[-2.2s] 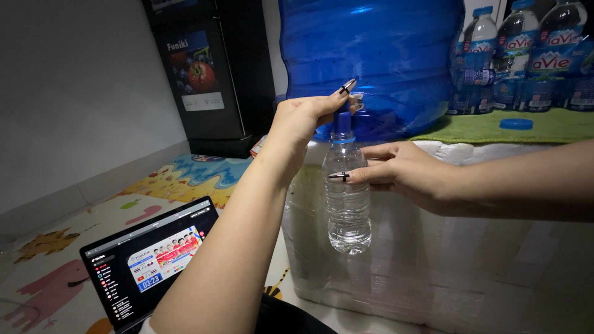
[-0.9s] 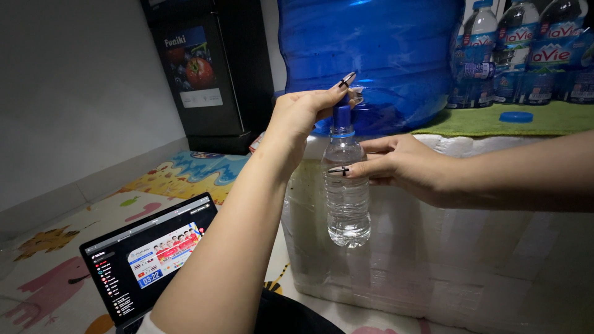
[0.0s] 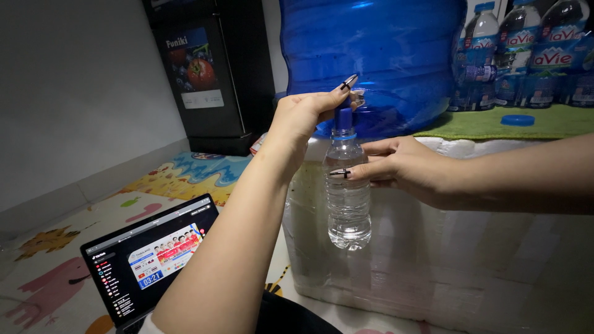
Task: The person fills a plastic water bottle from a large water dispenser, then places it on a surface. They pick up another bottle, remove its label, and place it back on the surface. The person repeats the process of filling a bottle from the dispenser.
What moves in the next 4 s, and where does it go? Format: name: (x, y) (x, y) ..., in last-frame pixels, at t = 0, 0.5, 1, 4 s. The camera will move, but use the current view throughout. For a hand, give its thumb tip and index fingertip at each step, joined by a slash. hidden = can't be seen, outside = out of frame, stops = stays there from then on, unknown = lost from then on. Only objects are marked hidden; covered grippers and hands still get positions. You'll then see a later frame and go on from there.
clear plastic water bottle: (347, 192) (347, 192) (347, 191) outside
left hand: (362, 84)/(354, 92) (361, 83)/(354, 91) (360, 82)/(351, 91) (289, 250)/(298, 236)
right hand: (336, 176)/(336, 155) (335, 175)/(337, 153) (340, 175)/(339, 154) outside

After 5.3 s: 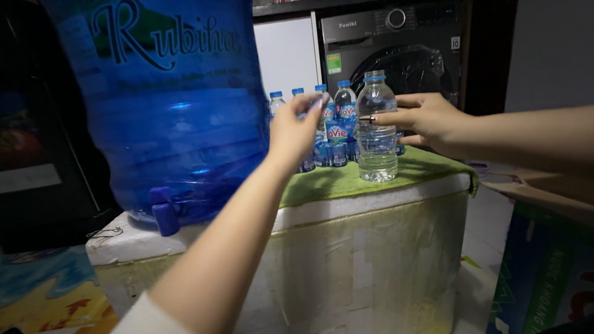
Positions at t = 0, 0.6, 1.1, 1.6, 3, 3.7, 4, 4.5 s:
clear plastic water bottle: (377, 128) (377, 129) (376, 127) (377, 127) (335, 197) (328, 219) (326, 215) (321, 226)
blue bottle cap: hidden (374, 70) (373, 70) (374, 69) (332, 122) (327, 146) (316, 142) (317, 147)
left hand: (323, 105)/(322, 97) (374, 68)/(376, 65) (382, 69)/(375, 60) (387, 62)/(383, 60) (328, 113)/(344, 116) (322, 137)/(338, 139) (333, 135)/(309, 142) (316, 142)/(323, 146)
right hand: (372, 121)/(381, 104) (373, 120)/(373, 110) (371, 119)/(380, 109) (368, 120)/(376, 110) (336, 183)/(326, 168) (332, 206)/(318, 191) (327, 200)/(318, 181) (328, 209)/(309, 196)

